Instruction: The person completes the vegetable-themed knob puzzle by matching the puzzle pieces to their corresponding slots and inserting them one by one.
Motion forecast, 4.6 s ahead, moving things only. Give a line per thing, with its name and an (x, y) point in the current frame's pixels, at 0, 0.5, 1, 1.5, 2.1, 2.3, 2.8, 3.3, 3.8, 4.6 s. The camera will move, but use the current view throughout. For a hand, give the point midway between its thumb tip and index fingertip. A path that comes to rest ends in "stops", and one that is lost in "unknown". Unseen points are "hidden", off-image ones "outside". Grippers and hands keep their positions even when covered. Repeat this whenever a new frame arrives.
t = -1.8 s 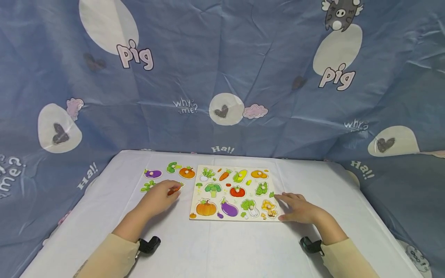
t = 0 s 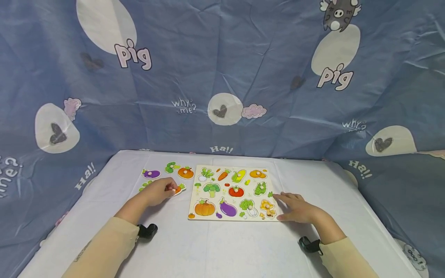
orange carrot puzzle piece: (177, 190) (179, 188) (180, 188) (182, 188) (193, 184) (199, 182) (213, 181) (220, 177) (224, 175) (223, 175)
left hand: (171, 191) (174, 190) (176, 190) (177, 189) (188, 184) (194, 183) (208, 180) (216, 177) (219, 176) (219, 174)

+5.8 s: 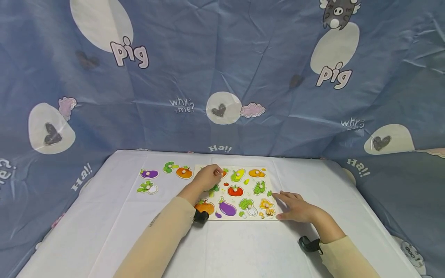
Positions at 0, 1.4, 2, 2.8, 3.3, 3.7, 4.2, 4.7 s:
white radish puzzle piece with green leaves: (147, 187) (147, 187) (148, 186) (148, 186) (148, 186) (149, 187) (155, 187) (164, 186)
left hand: (218, 175) (181, 174) (155, 179) (145, 185) (146, 187) (145, 188) (151, 187) (163, 186)

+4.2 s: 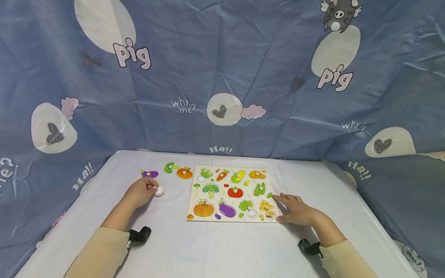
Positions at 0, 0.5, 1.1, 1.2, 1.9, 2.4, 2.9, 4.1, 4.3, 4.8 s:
white radish puzzle piece with green leaves: (155, 188) (165, 187) (179, 184) (182, 184) (195, 186) (198, 182) (201, 177) (205, 175) stops
left hand: (152, 188) (163, 187) (178, 183) (180, 184) (192, 185) (195, 183) (196, 179) (200, 174) stops

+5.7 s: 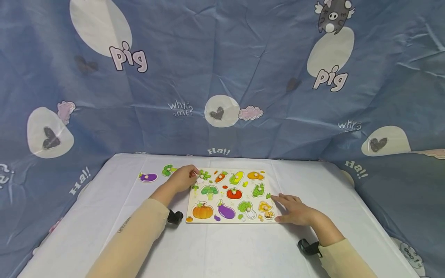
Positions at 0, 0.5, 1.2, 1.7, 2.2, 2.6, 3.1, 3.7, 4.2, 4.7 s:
orange pumpkin puzzle piece: (181, 174) (181, 174) (183, 176) (184, 176) (183, 177) (181, 179) (179, 183) (183, 189) (186, 195) (191, 202)
left hand: (193, 175) (183, 175) (179, 175) (181, 175) (180, 176) (177, 178) (176, 181) (179, 188) (182, 194) (186, 201)

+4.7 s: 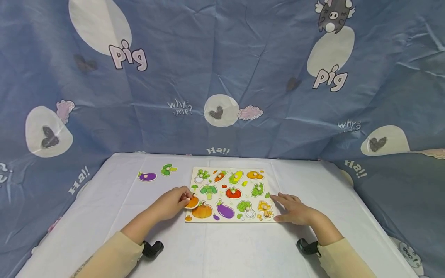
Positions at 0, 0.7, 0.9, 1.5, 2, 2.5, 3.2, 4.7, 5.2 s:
orange pumpkin puzzle piece: (190, 202) (196, 208) (197, 209) (201, 211) stops
left hand: (186, 200) (191, 207) (193, 208) (196, 209) (199, 209) (199, 210) (198, 211) (159, 177) (148, 172)

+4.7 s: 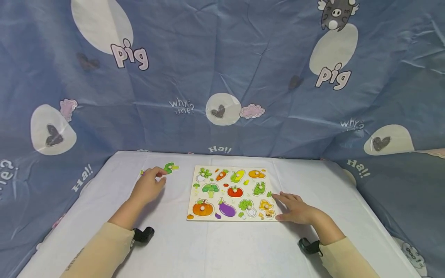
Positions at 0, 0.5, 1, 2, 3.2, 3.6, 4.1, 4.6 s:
purple eggplant puzzle piece: (149, 174) (149, 174) (150, 174) (150, 175) (152, 177) (157, 179) (163, 183) (172, 187)
left hand: (161, 176) (150, 170) (145, 172) (145, 175) (146, 176) (152, 179) (158, 183) (167, 187)

